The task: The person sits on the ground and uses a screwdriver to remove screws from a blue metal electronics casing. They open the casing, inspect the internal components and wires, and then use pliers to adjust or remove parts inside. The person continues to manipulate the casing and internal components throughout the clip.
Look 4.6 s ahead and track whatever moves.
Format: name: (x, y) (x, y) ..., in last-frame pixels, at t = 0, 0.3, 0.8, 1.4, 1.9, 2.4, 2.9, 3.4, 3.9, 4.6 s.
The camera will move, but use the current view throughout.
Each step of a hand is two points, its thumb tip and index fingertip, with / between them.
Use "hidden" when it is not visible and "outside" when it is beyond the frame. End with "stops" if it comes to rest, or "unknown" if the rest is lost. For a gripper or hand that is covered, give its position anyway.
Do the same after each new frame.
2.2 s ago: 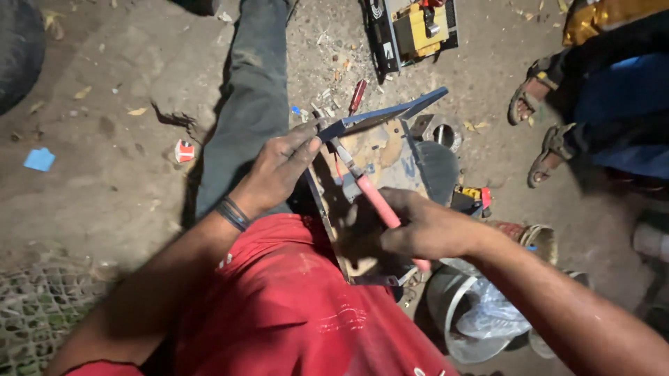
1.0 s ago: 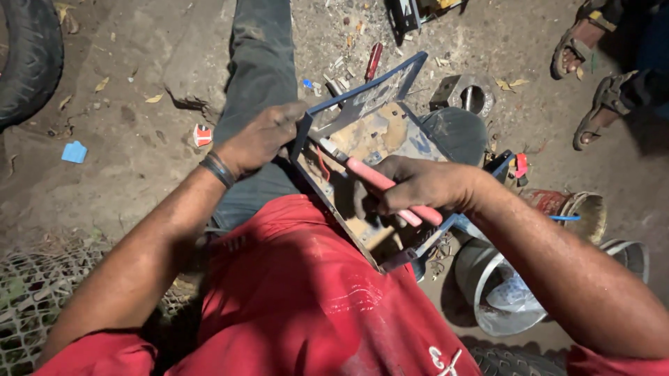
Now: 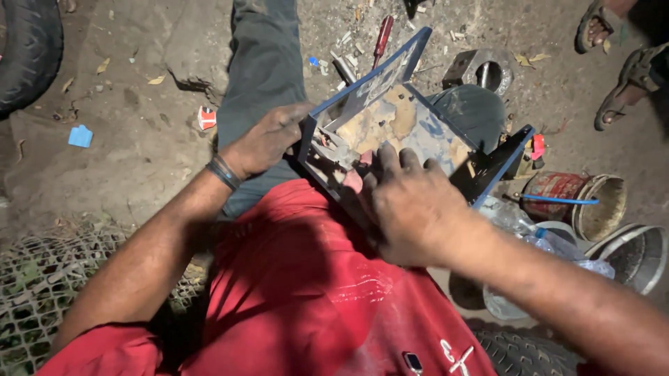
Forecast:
blue metal electronics casing: (402, 141) (403, 146) (401, 145) (383, 161) (446, 146) (445, 147) (430, 143) (430, 142) (434, 145) (437, 145)
pink-handled pliers: (355, 175) (376, 180) (369, 183) (374, 164) (458, 159) stops
left hand: (300, 132)/(324, 117) (305, 127)/(326, 116) (302, 134)/(323, 117) (294, 128)/(309, 109) (369, 107)/(379, 108) (371, 117)/(380, 109) (349, 113)/(360, 112) (343, 124)/(357, 116) (350, 129)/(360, 118) (348, 128)/(360, 114)
right hand: (382, 232)/(392, 204) (384, 220)/(369, 209) (377, 226)/(371, 204) (415, 214)/(416, 188) (403, 170)/(411, 154) (361, 141)/(364, 123) (354, 140)/(360, 131) (344, 139)/(345, 131) (346, 142)/(345, 137) (348, 135)/(352, 137)

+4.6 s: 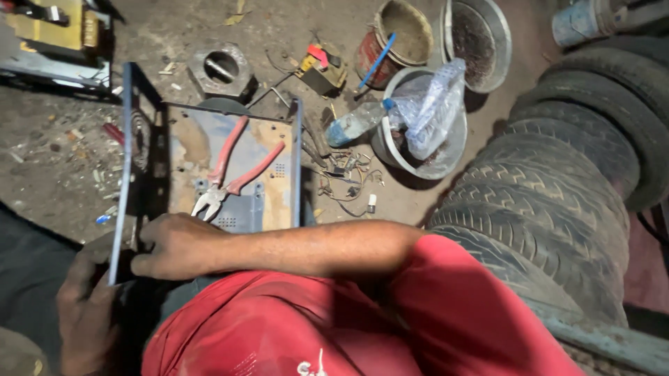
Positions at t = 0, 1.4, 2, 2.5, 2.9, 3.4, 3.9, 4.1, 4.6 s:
left hand: (115, 274)/(122, 245) (129, 256)/(140, 239) (139, 245)/(150, 252) (127, 262)/(137, 255) (134, 254)/(150, 247) (134, 260)/(150, 257) (135, 259)/(145, 254) (133, 261)/(146, 255) (136, 256)/(144, 249)
right hand: (137, 267)/(157, 252) (187, 258)/(173, 252) (177, 266)/(179, 255) (153, 250)/(160, 250) (160, 261)/(158, 235) (165, 250)/(176, 241) (166, 253)/(175, 239) (152, 257)/(167, 261) (156, 239)/(163, 244)

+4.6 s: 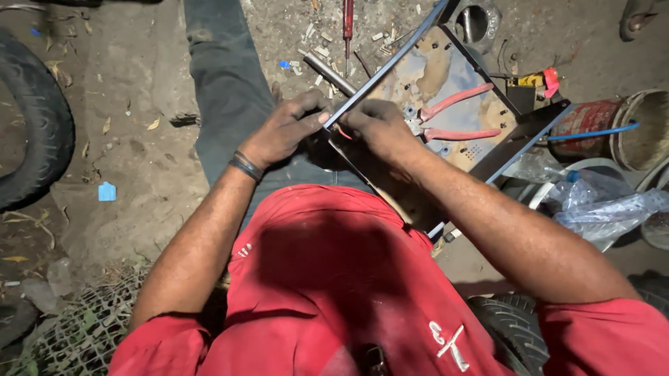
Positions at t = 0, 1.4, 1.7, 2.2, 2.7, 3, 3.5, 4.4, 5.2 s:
blue metal electronics casing: (443, 115) (443, 115) (444, 116) (443, 116) (445, 117) (444, 117) (444, 118) (428, 123) (423, 120)
left hand: (328, 119)/(329, 118) (326, 116)/(332, 115) (325, 117)/(330, 113) (327, 122)/(331, 112) (325, 121)/(327, 116) (326, 122)/(329, 114) (324, 119)/(332, 116) (344, 160)/(336, 103) (334, 127)/(346, 106)
right hand: (345, 119)/(341, 125) (349, 115)/(346, 117) (351, 116)/(349, 122) (339, 133)/(342, 138) (341, 143)/(355, 128) (341, 138)/(350, 124) (349, 119)/(340, 132) (376, 130)/(365, 115) (382, 126)/(373, 126)

